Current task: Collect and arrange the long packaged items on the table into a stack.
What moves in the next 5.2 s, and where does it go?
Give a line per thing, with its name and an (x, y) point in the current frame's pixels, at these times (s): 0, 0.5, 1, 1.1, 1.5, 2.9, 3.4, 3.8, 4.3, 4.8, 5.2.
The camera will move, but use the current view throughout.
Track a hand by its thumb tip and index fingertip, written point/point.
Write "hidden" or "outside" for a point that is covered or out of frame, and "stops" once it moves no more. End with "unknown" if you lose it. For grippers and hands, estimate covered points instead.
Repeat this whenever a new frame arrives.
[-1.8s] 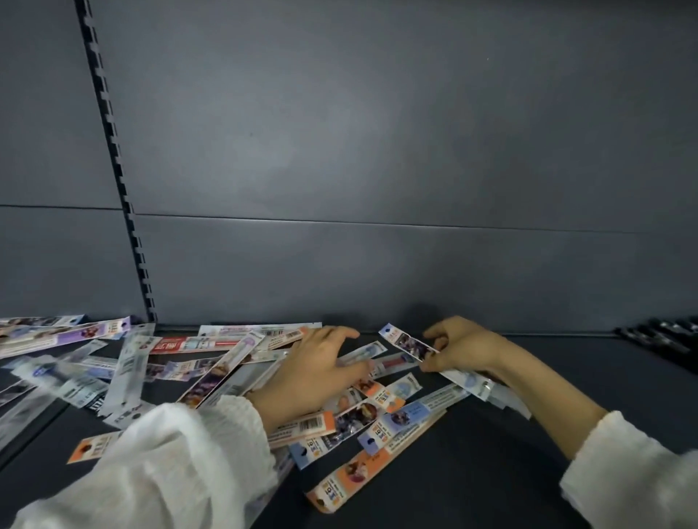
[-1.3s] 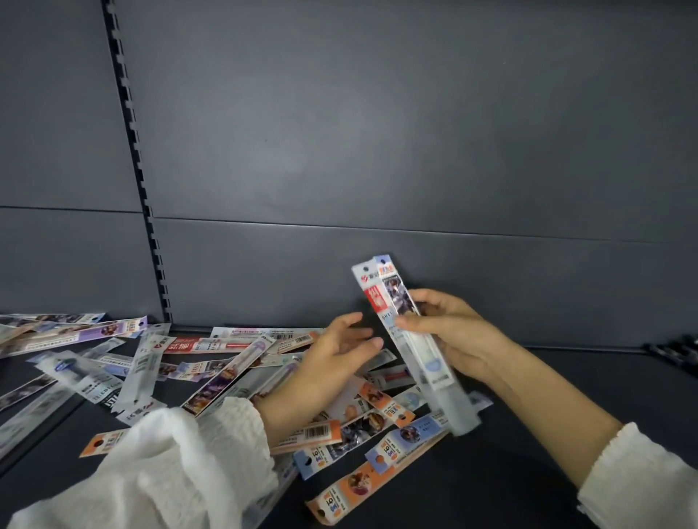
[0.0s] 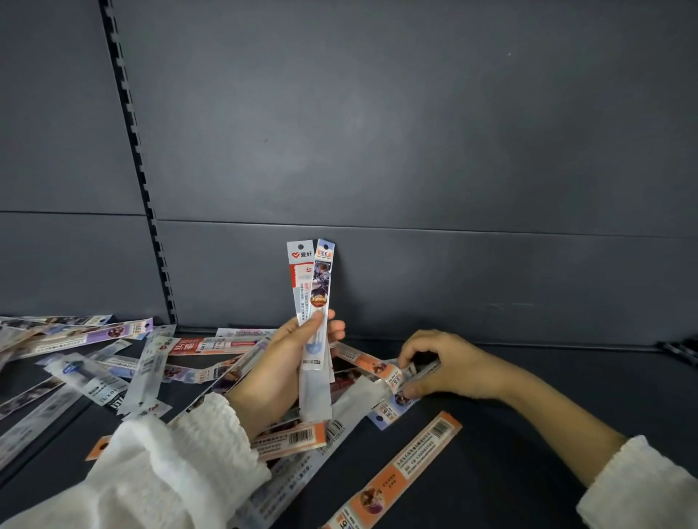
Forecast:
large bundle of pen refill packets: (313, 327) (333, 327) (291, 284) (277, 277) (247, 254) (271, 310) (278, 316) (249, 305) (311, 327) (294, 311) (272, 317)
left hand: (323, 313)/(339, 312) (344, 320)/(356, 311) (299, 273)/(318, 267) (285, 268)/(305, 263) (257, 253)/(270, 243) (296, 286)/(306, 289) (261, 276)/(309, 296) (263, 269)/(277, 289) (323, 291)/(342, 283) (309, 278)/(331, 272) (289, 262)/(319, 275)
right hand: (400, 394)/(395, 372) (380, 325)/(378, 305) (383, 253)/(372, 239) (389, 241)/(381, 227) (375, 266)/(355, 261) (382, 341)/(377, 332) (397, 378)/(393, 366) (429, 306)/(426, 304) (340, 340)/(327, 342) (330, 348)/(327, 344) (359, 394)/(345, 360)

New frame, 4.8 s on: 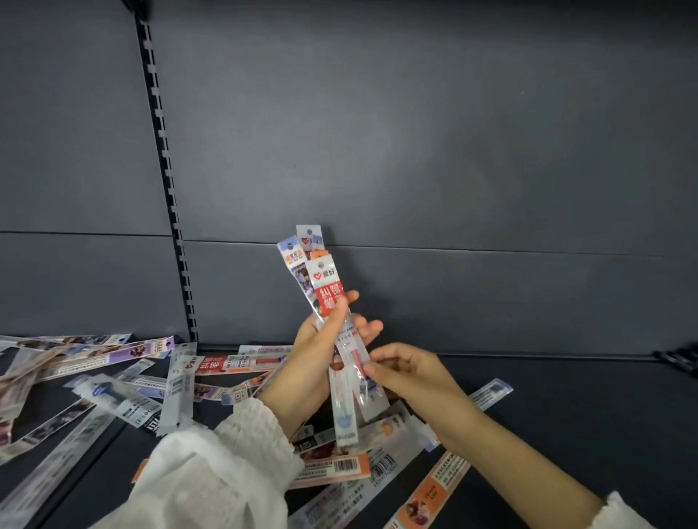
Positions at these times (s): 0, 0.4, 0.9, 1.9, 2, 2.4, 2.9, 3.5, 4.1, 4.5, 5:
large bundle of pen refill packets: (336, 333) (319, 339) (261, 331) (307, 346) (312, 345) (332, 343) (315, 356) (299, 307) (303, 334) (318, 347) (296, 345)
orange refill packet with barcode: (434, 488) (434, 488) (434, 488) (434, 488) (434, 488) (434, 488) (434, 488) (434, 488) (434, 488) (434, 488) (396, 373)
blue refill packet: (482, 400) (482, 400) (482, 400) (482, 400) (482, 400) (482, 400) (482, 400) (482, 400) (482, 400) (482, 400) (431, 379)
left hand: (345, 299)/(361, 292) (329, 285)/(352, 296) (263, 280)/(290, 287) (315, 305)/(329, 308) (318, 306)/(338, 309) (345, 310)/(360, 303) (330, 306)/(342, 310) (330, 297)/(332, 291) (315, 300)/(326, 307) (325, 312)/(348, 321) (308, 312)/(323, 319)
right hand: (364, 366)/(359, 361) (395, 410)/(377, 377) (386, 427)/(375, 405) (397, 329)/(390, 313) (379, 342)/(367, 327) (355, 356)/(355, 353) (362, 350)/(353, 352) (385, 329)/(385, 339) (352, 387)/(355, 393) (459, 438)/(432, 407) (427, 377)/(424, 368)

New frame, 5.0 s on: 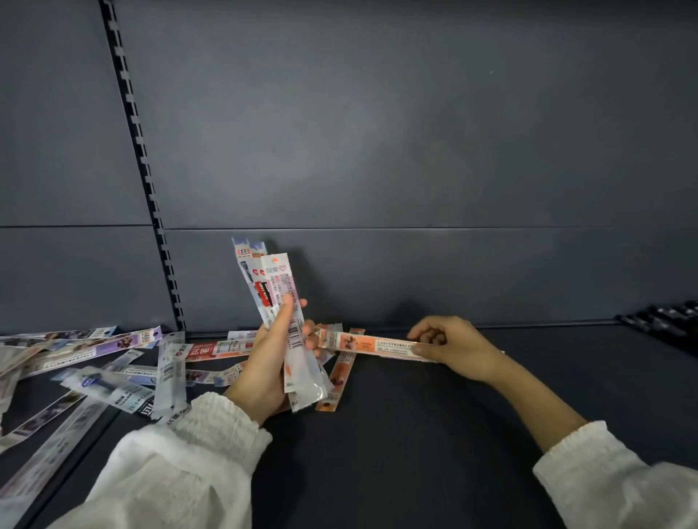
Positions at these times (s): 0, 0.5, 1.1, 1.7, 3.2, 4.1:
large bundle of pen refill packets: (285, 325) (324, 324) (319, 319) (285, 317) (170, 343) (169, 340)
orange refill packet with barcode: (382, 347) (366, 274) (317, 271) hidden hidden hidden
blue refill packet: (392, 344) (366, 327) (343, 365) hidden hidden hidden
orange illustrated refill packet: (340, 373) (340, 373) (340, 373) (340, 373) (301, 387) (164, 334)
left hand: (294, 293)/(310, 299) (341, 304)/(349, 290) (340, 304)/(340, 283) (305, 292)/(307, 284) (184, 316)/(211, 304) (192, 318)/(209, 306)
right hand: (411, 350)/(408, 341) (378, 322)/(373, 301) (345, 342)/(340, 309) (334, 351)/(332, 367) (337, 383)/(329, 382) (251, 343)/(249, 333)

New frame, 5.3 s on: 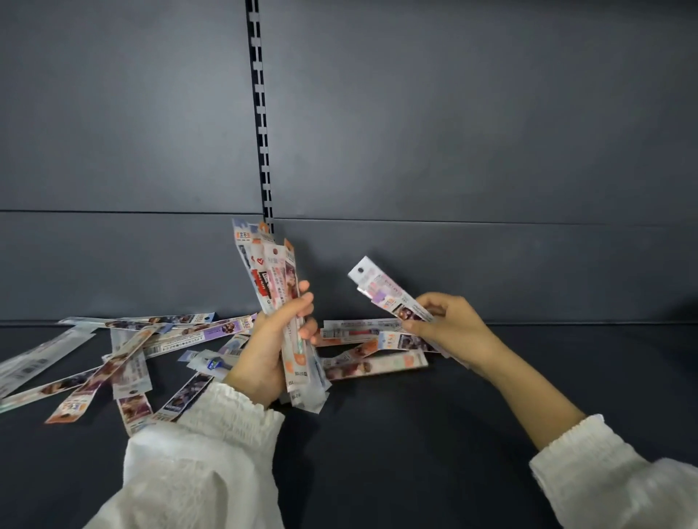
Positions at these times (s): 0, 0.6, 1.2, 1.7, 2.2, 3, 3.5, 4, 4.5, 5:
large bundle of pen refill packets: (284, 316) (339, 320) (324, 317) (289, 300) (301, 319) (312, 317) (345, 331) (364, 328) (387, 329) (428, 354)
left hand: (319, 295)/(315, 281) (351, 302)/(358, 283) (340, 296)/(358, 292) (328, 298)/(316, 280) (329, 311)/(323, 306) (326, 293)/(333, 283) (368, 319)/(375, 302) (402, 342)/(397, 335) (432, 377)/(426, 347) (477, 368)/(452, 337)
right hand: (400, 325)/(402, 318) (363, 308)/(346, 312) (343, 338)/(355, 330) (365, 343)/(372, 347) (394, 376)/(391, 359) (352, 342)/(352, 347) (383, 284)/(356, 280) (377, 251)/(371, 229) (355, 258)/(357, 235) (426, 293)/(434, 264)

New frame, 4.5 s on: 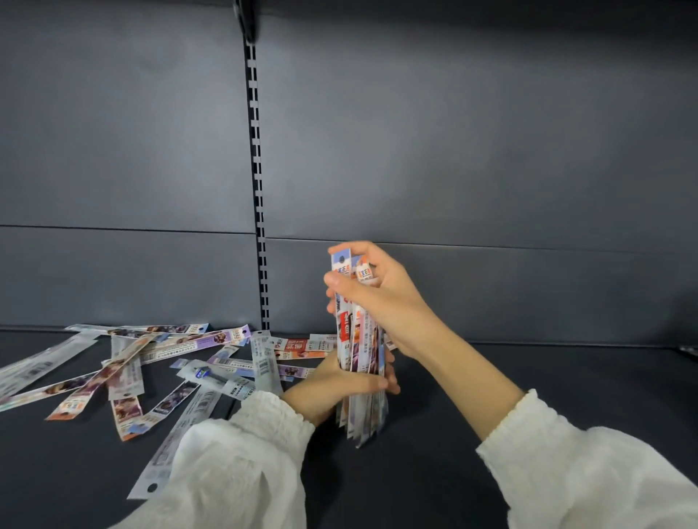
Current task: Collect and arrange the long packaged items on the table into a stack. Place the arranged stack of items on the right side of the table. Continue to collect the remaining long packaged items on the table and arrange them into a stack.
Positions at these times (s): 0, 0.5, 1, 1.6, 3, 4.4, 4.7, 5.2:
large bundle of pen refill packets: (360, 344) (403, 368) (453, 400) (477, 394) stops
small bundle of white pen refill packets: (218, 380) (218, 380) (218, 380) (218, 380) (227, 371) (171, 318) (190, 345) (219, 372)
left hand: (393, 389)/(393, 361) (440, 382)/(423, 353) (470, 374)/(459, 337) (345, 368)/(348, 354) (206, 375)/(212, 351) (161, 279)/(177, 275) (194, 303)/(213, 309) (215, 324)/(235, 313)
right hand: (326, 279)/(329, 257) (399, 311)/(408, 284) (459, 314)/(451, 320) (414, 352)/(404, 342) (224, 391)/(223, 361) (246, 283)/(240, 281) (257, 275)/(250, 274) (236, 304)/(234, 304)

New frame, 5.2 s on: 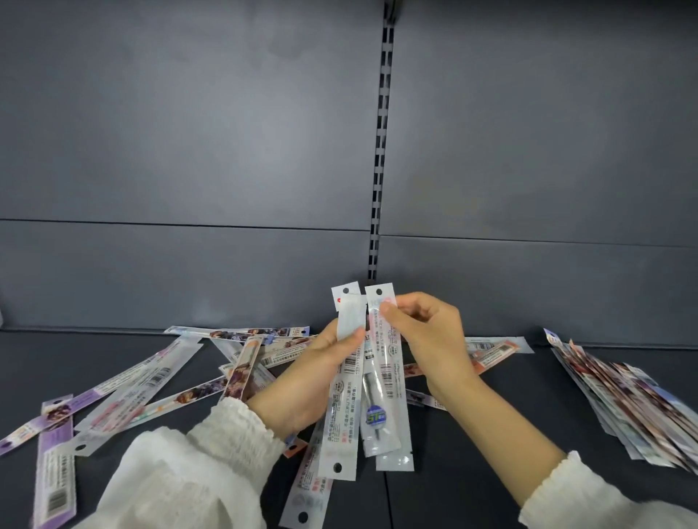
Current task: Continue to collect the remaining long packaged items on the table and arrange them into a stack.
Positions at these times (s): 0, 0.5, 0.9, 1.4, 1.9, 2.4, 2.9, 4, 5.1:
small bundle of white pen refill packets: (362, 380) (351, 400) (355, 397) (375, 400) (335, 382) (311, 352) (303, 348) (324, 358) (348, 352)
left hand: (368, 328)/(382, 316) (395, 348)/(396, 344) (371, 344)/(389, 349) (377, 354)/(393, 348) (338, 343)/(357, 346) (289, 297)/(333, 322) (313, 310)/(322, 304) (325, 302)/(346, 313) (353, 315)/(366, 311)
right hand: (382, 306)/(379, 306) (374, 322)/(377, 313) (375, 320)/(379, 320) (384, 319)/(380, 319) (467, 275)/(465, 267) (331, 367)/(329, 366) (383, 345)/(357, 318) (433, 313)/(435, 314) (368, 330)/(362, 352)

